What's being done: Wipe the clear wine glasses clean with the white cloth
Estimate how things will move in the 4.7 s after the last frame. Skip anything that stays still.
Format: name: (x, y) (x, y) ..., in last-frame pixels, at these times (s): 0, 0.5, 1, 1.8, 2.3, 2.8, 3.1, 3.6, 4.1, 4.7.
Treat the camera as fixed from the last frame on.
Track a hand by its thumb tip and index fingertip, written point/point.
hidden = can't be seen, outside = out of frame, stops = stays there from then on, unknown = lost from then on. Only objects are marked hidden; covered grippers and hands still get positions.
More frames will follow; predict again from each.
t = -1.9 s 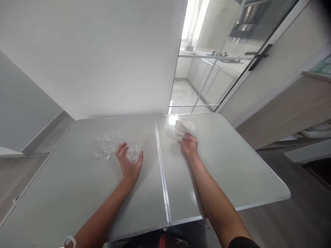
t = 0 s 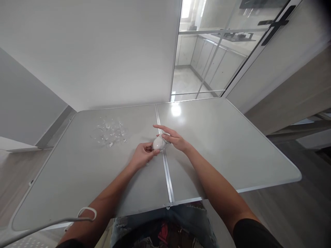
white cloth: (159, 143) (161, 140) (165, 142) (170, 135) (156, 127) (148, 131) (158, 140) (154, 130) (150, 138) (156, 149)
clear wine glass: (157, 144) (159, 141) (162, 143) (163, 142) (155, 138) (148, 139) (157, 144) (152, 137) (147, 140) (148, 141)
left hand: (159, 150)/(157, 149) (157, 149)/(156, 139) (158, 148)/(158, 155) (159, 148)/(163, 150) (155, 147)/(157, 144) (153, 146)/(151, 152) (157, 151)/(157, 151) (153, 144)/(154, 150) (152, 144)/(153, 148) (149, 144)/(144, 131)
right hand: (162, 136)/(155, 127) (164, 130)/(159, 125) (168, 130)/(161, 126) (174, 123)/(168, 117) (169, 127)/(162, 125) (157, 149)/(146, 145) (161, 140)/(157, 141) (161, 135)/(160, 135) (156, 139)/(158, 145) (159, 149)/(154, 144)

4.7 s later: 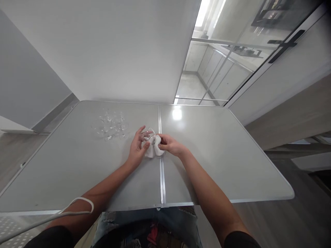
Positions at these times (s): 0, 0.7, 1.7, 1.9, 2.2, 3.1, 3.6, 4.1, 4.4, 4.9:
white cloth: (155, 147) (153, 146) (159, 133) (154, 134) (156, 134) (162, 144) (160, 147) (186, 139) (188, 139) (186, 148)
clear wine glass: (148, 138) (146, 135) (143, 135) (144, 136) (146, 135) (142, 136) (153, 141) (190, 124) stops
left hand: (149, 142)/(145, 128) (148, 139)/(141, 130) (150, 144)/(135, 131) (152, 146)/(135, 133) (150, 144)/(134, 131) (152, 144)/(137, 131) (159, 153)/(148, 136) (142, 138)/(139, 132) (133, 131)/(128, 120) (130, 130)/(114, 118)
right hand: (158, 147)/(153, 142) (151, 149)/(151, 143) (167, 130)/(164, 128) (159, 132)/(156, 131) (161, 132)/(159, 130) (167, 133)/(166, 138) (157, 143)/(154, 143) (187, 129)/(187, 129) (190, 129)/(191, 129) (179, 138)/(184, 138)

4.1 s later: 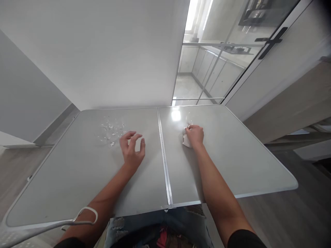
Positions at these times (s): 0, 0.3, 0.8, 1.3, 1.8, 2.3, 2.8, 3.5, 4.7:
white cloth: (186, 139) (188, 139) (187, 148) (169, 135) (165, 129) (154, 136) (153, 144) (154, 142) (156, 143)
clear wine glass: hidden hidden (120, 132) (146, 136) (150, 139) (150, 138) (150, 146) (152, 145) (151, 149)
left hand: (144, 141)/(141, 136) (135, 135)/(129, 126) (132, 135)/(115, 125) (148, 140)/(142, 129) (152, 143)/(148, 133) (150, 143)/(148, 133) (156, 149)/(154, 138) (157, 148)/(156, 139) (157, 147)/(158, 148)
right hand: (186, 129)/(187, 129) (189, 129)/(190, 129) (180, 138)/(185, 138) (173, 131)/(169, 130) (166, 131)/(169, 131) (156, 140)/(156, 133) (156, 146)/(149, 132) (158, 140)/(152, 129) (156, 145)/(150, 136)

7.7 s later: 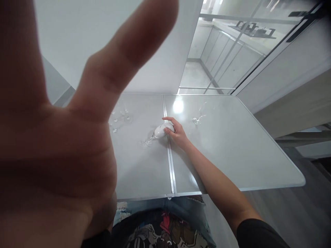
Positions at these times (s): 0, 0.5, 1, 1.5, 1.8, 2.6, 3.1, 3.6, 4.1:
white cloth: (164, 130) (164, 131) (165, 128) (172, 124) (171, 122) (168, 119) (161, 118) (168, 121) (152, 129)
clear wine glass: (158, 134) (159, 134) (160, 131) (166, 126) (159, 123) (161, 122) (158, 124) (166, 127) (153, 126)
right hand: (165, 130)/(164, 121) (166, 130)/(164, 121) (168, 126)/(167, 117) (181, 118)/(179, 110) unknown

